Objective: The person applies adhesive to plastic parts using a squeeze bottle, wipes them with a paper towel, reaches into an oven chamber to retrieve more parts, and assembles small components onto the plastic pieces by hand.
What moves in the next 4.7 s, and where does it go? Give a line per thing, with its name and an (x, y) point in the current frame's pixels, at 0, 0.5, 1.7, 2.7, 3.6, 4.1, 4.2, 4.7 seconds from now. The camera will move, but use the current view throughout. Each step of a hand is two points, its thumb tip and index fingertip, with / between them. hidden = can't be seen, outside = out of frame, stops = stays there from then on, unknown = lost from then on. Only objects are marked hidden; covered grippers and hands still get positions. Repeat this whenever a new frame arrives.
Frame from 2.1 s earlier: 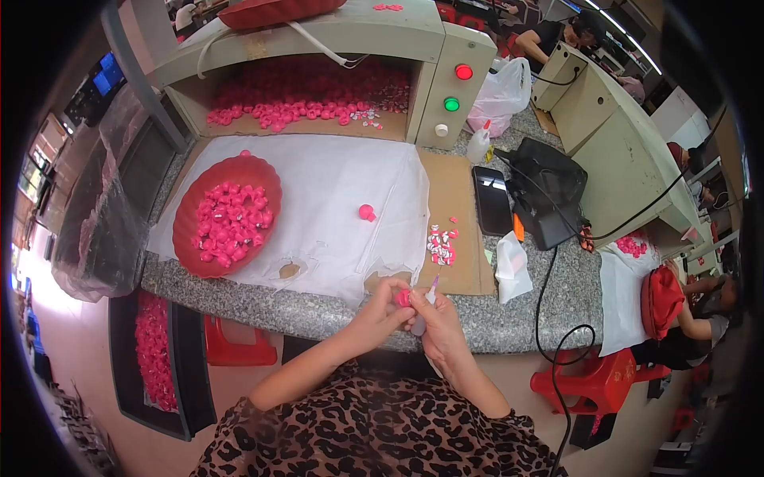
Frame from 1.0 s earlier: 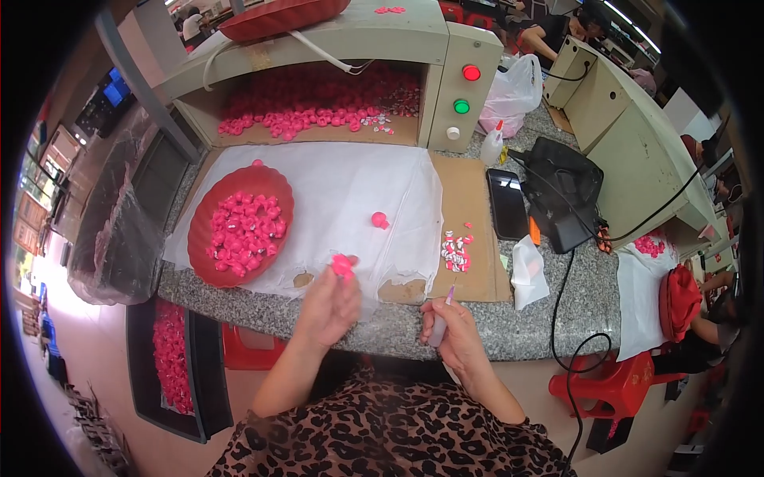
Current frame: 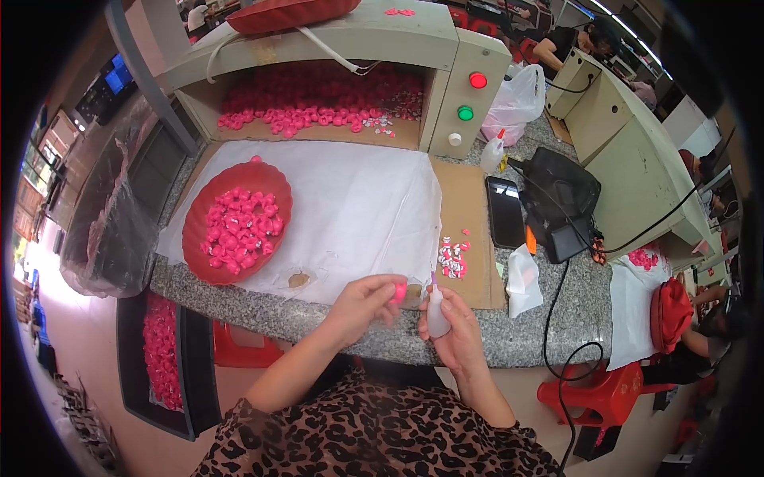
small squeeze bottle with purple tip: (437, 312) (460, 301) (442, 318) (452, 304) (451, 301) (452, 301) (451, 301) (449, 308)
left hand: (398, 293)/(406, 284) (394, 302)/(393, 288) (393, 303)/(392, 292) stops
right hand: (450, 299)/(435, 291) (459, 301)/(462, 292) (435, 319)/(446, 310) (446, 301)/(453, 294) (443, 301)/(450, 295) (443, 301)/(450, 294) (442, 302)/(450, 295) (439, 306)/(447, 302)

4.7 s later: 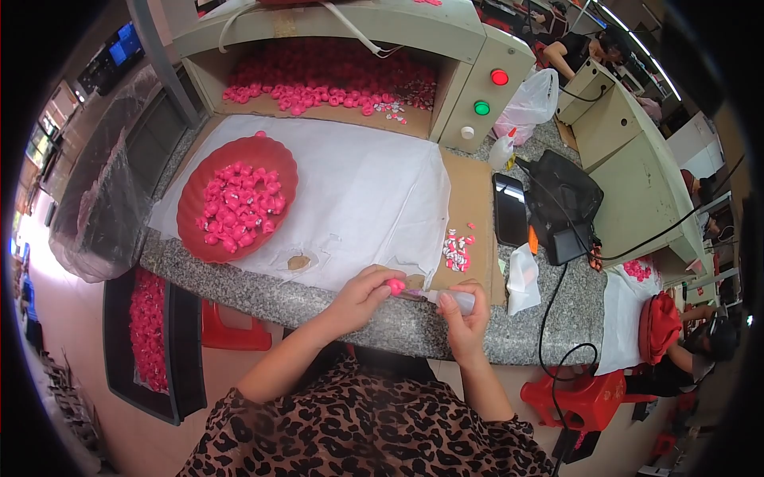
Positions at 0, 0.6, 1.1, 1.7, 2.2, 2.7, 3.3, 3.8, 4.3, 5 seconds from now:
small squeeze bottle with purple tip: (454, 301) (452, 302) (442, 310) (466, 303) (477, 282) (472, 266) (468, 284) (444, 308) (442, 298) (440, 305)
pink plastic part: (395, 286) (394, 282) (390, 284) (389, 284) (408, 291) (409, 293) (407, 292) (406, 292) (407, 295) (412, 296)
tiny pink and white component: hidden hidden hidden hidden hidden hidden (439, 277) (417, 292) (412, 295) hidden
left hand: (392, 292)/(403, 279) (391, 292)/(399, 279) (393, 296)/(388, 285) (396, 298)/(389, 286) (410, 300)/(410, 287) (407, 300)/(416, 285) (409, 297)/(410, 287) (407, 300)/(410, 289) (407, 301)/(411, 292) (414, 300)/(428, 298)
right hand: (444, 299)/(452, 294) (448, 298)/(453, 293) (435, 308)/(446, 303) (459, 310)/(466, 289) (463, 281)/(467, 274) (461, 266)/(467, 266) (444, 283)/(447, 281) (423, 301)/(423, 300) (422, 295)/(418, 294) (425, 298)/(418, 300)

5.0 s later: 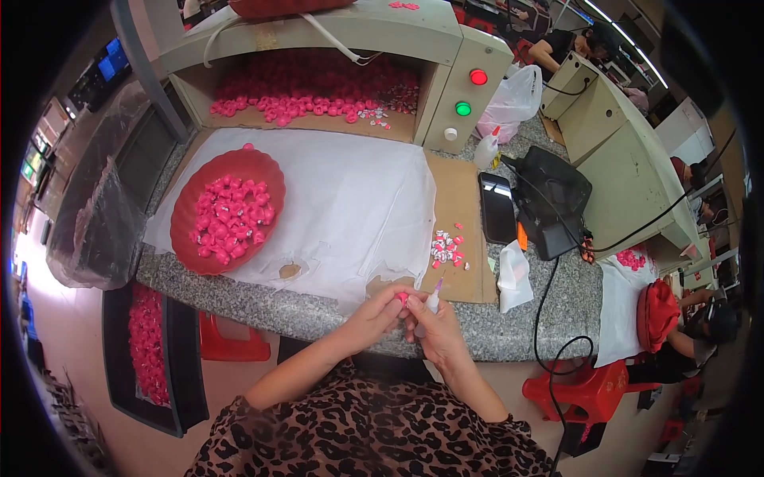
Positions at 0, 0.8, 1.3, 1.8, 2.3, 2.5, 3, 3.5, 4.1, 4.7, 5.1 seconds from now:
small squeeze bottle with purple tip: (430, 306) (432, 308) (432, 309) (433, 310) (434, 307) (432, 305) (479, 281) (468, 284) (521, 306) (461, 347) (456, 316)
pink plastic part: (401, 298) (404, 297) (405, 300) (407, 298) (408, 296) (404, 299) (392, 291) (398, 296) (418, 304) (420, 309) (415, 305)
white paper towel: (514, 277) (514, 277) (514, 277) (514, 277) (514, 277) (514, 277) (514, 277) (514, 277) (514, 270) (426, 349) (415, 328)
left hand: (403, 303)/(418, 300) (408, 302)/(421, 302) (412, 302)/(420, 303) (414, 299)/(421, 305) (415, 303)/(424, 301) (413, 308)/(416, 292) (378, 287)/(408, 295) (384, 293)/(414, 304) (409, 305)/(428, 300) (414, 312)/(431, 301) (409, 308)/(424, 300)
right hand: (414, 300)/(407, 303) (417, 301)/(409, 308) (419, 298)/(411, 307) (422, 298)/(414, 306) (424, 294)/(416, 302) (425, 292)/(417, 301) (462, 273)/(457, 275) (444, 282)/(446, 283) (513, 307)/(522, 300) (437, 367)/(433, 357) (434, 319)/(432, 311)

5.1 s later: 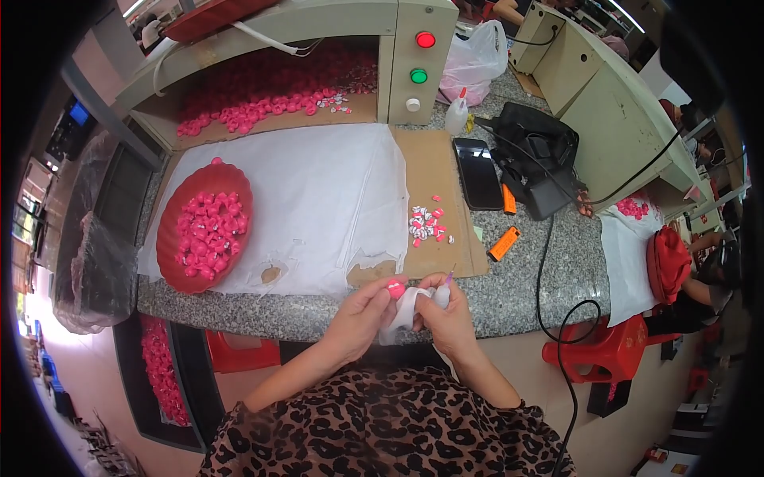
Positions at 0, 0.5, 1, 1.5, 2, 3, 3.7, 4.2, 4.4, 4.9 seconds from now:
small squeeze bottle with purple tip: (441, 296) (469, 279) (444, 312) (434, 308) (435, 305) (434, 306) (533, 247) (492, 265) (508, 259) (515, 255)
pink plastic part: (395, 290) (395, 291) (395, 296) (399, 298) (399, 300) (399, 301) (397, 304) (389, 307) (387, 312) (370, 306)
white paper towel: (402, 312) (423, 310) (400, 337) (397, 329) (397, 334) (396, 333) (492, 269) (483, 269) (486, 269) (510, 248)
left hand: (388, 294)/(405, 283) (382, 285)/(401, 282) (385, 291)/(405, 290) (394, 300)/(407, 294) (398, 304)/(408, 295) (396, 308)/(405, 298) (380, 291)/(410, 301) (374, 287)/(406, 306) (370, 289)/(401, 312) (386, 337)/(382, 299)
right hand: (417, 301)/(415, 293) (445, 288)/(445, 270) (415, 329)/(416, 320) (408, 311)/(410, 303) (410, 307)/(413, 300) (411, 305)/(412, 304) (519, 238)/(523, 234) (482, 266)/(488, 253) (493, 260)/(501, 251) (496, 246)/(499, 241)

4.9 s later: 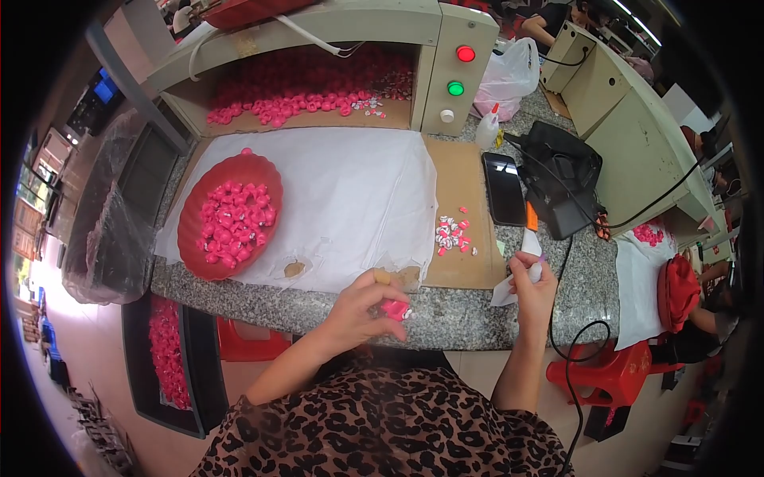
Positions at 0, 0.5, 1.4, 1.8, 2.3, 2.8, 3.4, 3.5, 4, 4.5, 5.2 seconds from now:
small squeeze bottle with purple tip: (535, 272) (507, 266) (500, 269) (496, 268) (495, 267) (493, 273) (492, 273) stops
handful of pink plastic parts: hidden hidden hidden hidden hidden hidden hidden hidden hidden (339, 93) (394, 229)
left hand: (406, 340)/(407, 303) (254, 227)/(237, 209) (375, 98)/(356, 72) (335, 83)/(330, 68) (343, 65)/(339, 61) (340, 76)/(332, 64) (339, 79)/(330, 64) (338, 79)/(330, 63) (328, 69)/(324, 59) (350, 100)/(351, 99) (406, 239)/(403, 207)
right hand: (518, 262)/(521, 257) (488, 261)/(488, 258) (481, 261)/(483, 260) (477, 261)/(478, 263) (479, 261)/(479, 261) (471, 267)/(471, 265) (472, 266)/(471, 264) (472, 265)/(471, 262) (475, 268)/(475, 267) (471, 268)/(474, 268) (468, 263)/(472, 264)

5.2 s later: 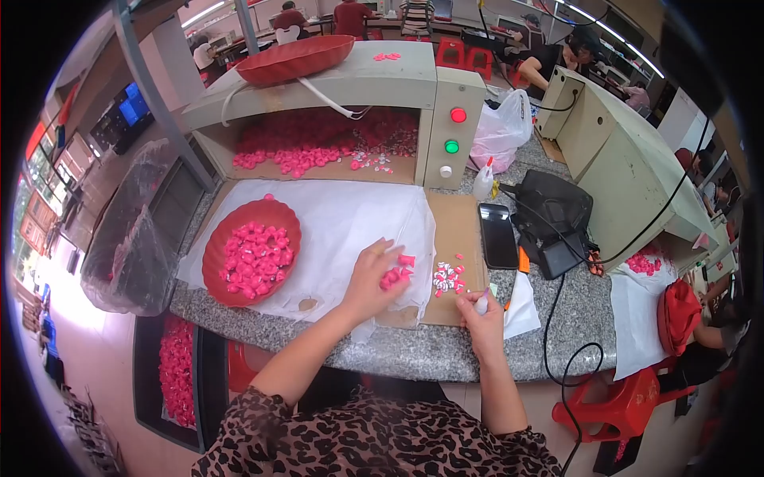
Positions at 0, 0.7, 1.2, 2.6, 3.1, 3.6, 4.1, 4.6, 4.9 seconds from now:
small squeeze bottle with purple tip: (481, 305) (442, 324) (433, 323) (431, 331) (430, 332) (430, 331) (434, 328) (446, 318) (444, 319)
handful of pink plastic parts: (396, 273) (381, 278) stops
pink plastic part: hidden hidden (346, 290) (382, 315) (382, 316) (382, 315) (382, 314) (388, 318) (389, 321)
left hand: (406, 281)/(404, 253) (354, 285)/(352, 272) (351, 299)/(348, 288) (389, 322)/(383, 313) (390, 322)/(384, 312) (389, 321)/(384, 312) (390, 322)/(384, 312) (386, 325)/(392, 307) (386, 329)/(393, 316)
right hand: (461, 302)/(465, 303) (447, 314)/(437, 312) (439, 314)/(433, 311) (426, 332)/(434, 325) (425, 333)/(433, 325) (426, 331)/(434, 324) (430, 327)/(435, 321) (448, 311)/(450, 308) (442, 314)/(446, 311)

